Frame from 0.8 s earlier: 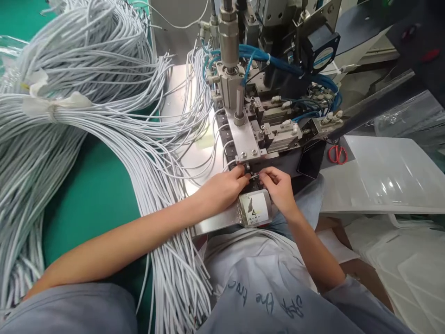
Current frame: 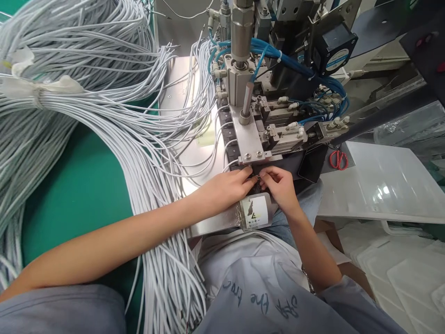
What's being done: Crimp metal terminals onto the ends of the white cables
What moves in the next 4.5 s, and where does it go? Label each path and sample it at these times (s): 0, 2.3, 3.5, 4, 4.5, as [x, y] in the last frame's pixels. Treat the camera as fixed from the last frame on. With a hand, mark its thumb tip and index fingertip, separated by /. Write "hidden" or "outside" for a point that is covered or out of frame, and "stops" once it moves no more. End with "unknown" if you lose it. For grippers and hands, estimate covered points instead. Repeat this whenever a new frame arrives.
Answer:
white cable: [253, 176] [233, 163] stops
white cable: hidden [256, 247] [270, 217] [268, 213] [266, 214]
left hand: [244, 186]/[251, 182] [280, 265]/[287, 235] [265, 221]/[269, 227] [259, 219]/[264, 221] [270, 221]/[265, 227]

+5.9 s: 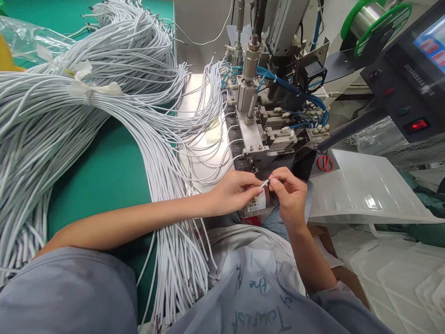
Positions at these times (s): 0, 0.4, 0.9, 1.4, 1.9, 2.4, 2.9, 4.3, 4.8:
white cable: [264, 184] [255, 171] [255, 171] [255, 169] [254, 171] [243, 157] [236, 157] stops
white cable: hidden hidden hidden hidden hidden hidden [257, 211] [265, 189] [262, 182]
left hand: [263, 189]/[265, 194] [245, 176]/[250, 175] [243, 177]/[252, 173] [242, 177]/[253, 171] [244, 177]/[251, 172] [228, 167]/[233, 166] [275, 214]/[276, 207] [260, 190]/[259, 197] [258, 184]/[260, 188]
right hand: [272, 179]/[270, 185] [262, 169]/[261, 173] [259, 169]/[259, 172] [259, 170]/[259, 172] [257, 166]/[259, 172] [256, 198]/[254, 205] [247, 217]/[242, 218] [269, 188]/[262, 189] [267, 181]/[261, 187]

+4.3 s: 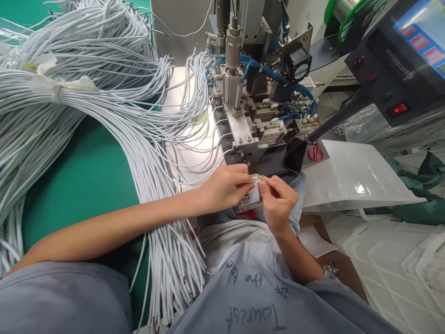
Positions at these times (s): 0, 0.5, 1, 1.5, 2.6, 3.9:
white cable: [256, 182] [253, 175] [252, 176] [254, 174] [245, 163] [239, 165]
left hand: [251, 183]/[251, 190] [249, 177]/[252, 181] [251, 178]/[251, 185] [252, 178]/[250, 184] [239, 167]/[244, 167] [224, 170]/[224, 179]
right hand: [260, 181]/[253, 182] [258, 173]/[253, 180] [259, 174]/[256, 167] [262, 172]/[259, 174] [251, 164]/[251, 167] [253, 157]/[256, 167]

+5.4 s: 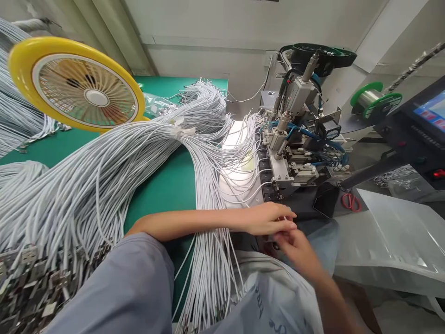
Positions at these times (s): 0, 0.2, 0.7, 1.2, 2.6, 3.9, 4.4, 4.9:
white cable: [285, 220] [295, 214] [293, 204] [292, 203] [288, 200] [281, 194] [281, 193] [277, 195]
left hand: [297, 227]/[296, 226] [293, 215]/[293, 216] [294, 208]/[294, 213] [289, 204]/[293, 209] [285, 201]/[286, 207] [270, 196]/[275, 198] [274, 196]/[276, 197] [266, 198]/[265, 200]
right hand: [273, 230]/[274, 235] [297, 214]/[297, 213] [295, 203]/[292, 204] [294, 205]/[291, 209] [294, 196]/[288, 201] [286, 192]/[285, 197] [285, 190]/[284, 193] [284, 189]/[287, 199]

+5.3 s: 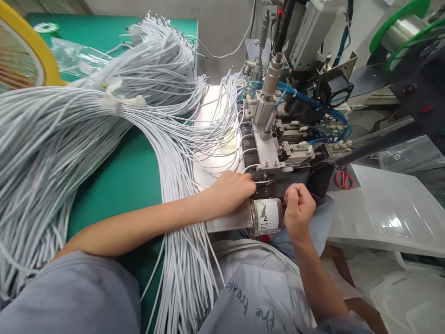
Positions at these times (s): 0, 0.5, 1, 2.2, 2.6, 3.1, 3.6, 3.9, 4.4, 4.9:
white cable: [259, 182] [246, 170] stops
bunch of white cables: [226, 116] [217, 109] [215, 93] [198, 94] [204, 96] stops
white cable: hidden hidden hidden hidden [222, 251] [263, 226] [289, 212] [283, 215] [280, 207] [279, 202]
left hand: [243, 188]/[244, 190] [225, 133]/[218, 110] [224, 104]/[219, 87] [207, 123]/[211, 115] [168, 210]/[152, 232] [185, 255]/[168, 285] [280, 213]/[283, 211] [284, 220]/[285, 220] [275, 209]/[280, 215] [271, 204]/[271, 206]
right hand: [287, 188]/[284, 198] [263, 204]/[261, 212] [262, 205]/[261, 214] [262, 216]/[259, 222] [221, 252]/[223, 260] [274, 232]/[268, 232] [297, 217]/[290, 214] [290, 214]/[282, 215] [284, 207]/[280, 213] [284, 202]/[281, 215]

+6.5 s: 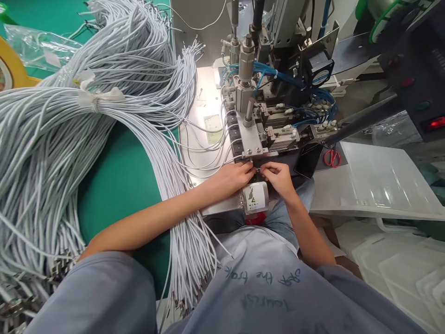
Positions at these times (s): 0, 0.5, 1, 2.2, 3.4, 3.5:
white cable: [256, 169] [255, 168] [255, 169] [240, 162] [235, 165] [235, 165]
white cable: hidden hidden hidden [212, 220] [258, 212] [269, 208]
left hand: [246, 176]/[253, 171] [247, 176]/[252, 171] [247, 177]/[252, 173] [230, 166]/[233, 165] [272, 220]/[267, 210] [272, 213]/[266, 211]
right hand: [260, 169]/[259, 172] [261, 170]/[259, 173] [260, 170]/[259, 172] [222, 220]/[220, 227] [254, 214]/[254, 221] [267, 208]/[268, 208]

